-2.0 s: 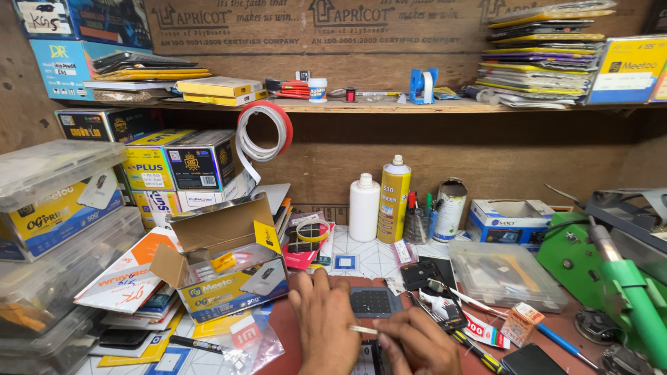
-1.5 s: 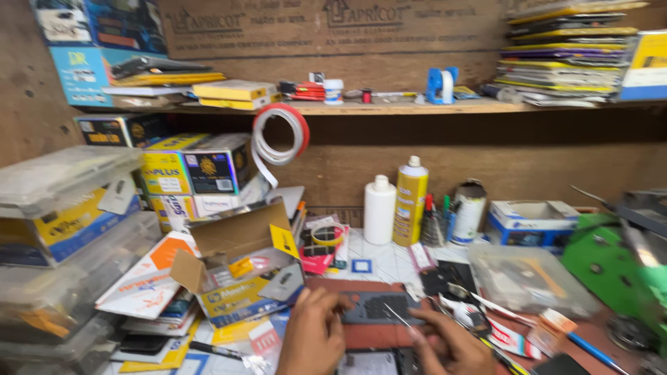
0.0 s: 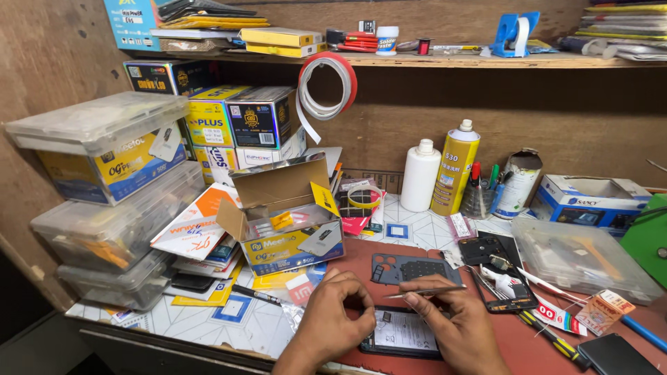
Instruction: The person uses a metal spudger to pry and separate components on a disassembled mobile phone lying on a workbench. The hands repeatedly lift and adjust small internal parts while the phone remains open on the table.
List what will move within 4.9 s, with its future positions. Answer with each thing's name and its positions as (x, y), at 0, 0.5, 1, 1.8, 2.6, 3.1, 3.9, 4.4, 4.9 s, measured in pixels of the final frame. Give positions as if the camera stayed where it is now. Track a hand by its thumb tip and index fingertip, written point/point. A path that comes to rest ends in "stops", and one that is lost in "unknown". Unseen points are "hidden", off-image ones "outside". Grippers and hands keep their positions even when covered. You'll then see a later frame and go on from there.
right hand: (411, 301)/(404, 291) (412, 301)/(409, 289) (410, 302)/(407, 293) (410, 303)/(407, 291) (419, 295)/(415, 283) (418, 295)/(416, 285) (419, 296)/(416, 286) (417, 300)/(415, 288) (411, 303)/(408, 293)

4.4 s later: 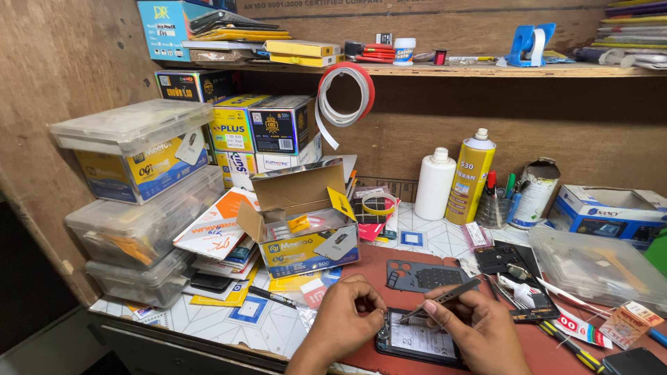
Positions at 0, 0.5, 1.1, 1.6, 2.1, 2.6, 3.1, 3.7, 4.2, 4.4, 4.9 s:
metal tweezers (prying tool): (440, 299) (435, 302) (434, 305) (433, 307) (432, 308) (430, 309) (433, 301) (429, 308) (436, 303) (433, 304) (427, 308)
right hand: (432, 309)/(430, 298) (426, 312)/(423, 302) (424, 313)/(424, 305) (423, 315)/(423, 306) (422, 317)/(424, 308) (420, 319)/(421, 310) (428, 310)/(422, 297) (420, 318)/(415, 306) (429, 309)/(425, 300) (424, 312)/(424, 300) (420, 317)/(415, 304)

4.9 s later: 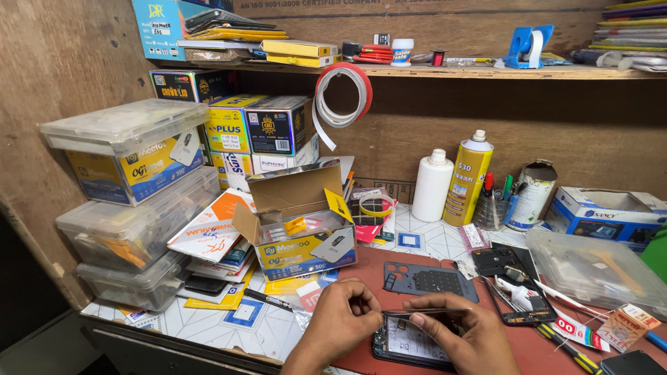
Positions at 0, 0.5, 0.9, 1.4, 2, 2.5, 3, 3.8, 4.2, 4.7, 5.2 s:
left hand: (378, 318)/(375, 314) (377, 318)/(374, 315) (376, 316)/(373, 312) (377, 318)/(374, 315) (377, 318)/(373, 314) (377, 319)/(373, 315) (376, 315)/(375, 312) (377, 321)/(378, 319) (390, 338)/(385, 332) (376, 330)/(369, 324) (379, 331)/(374, 325)

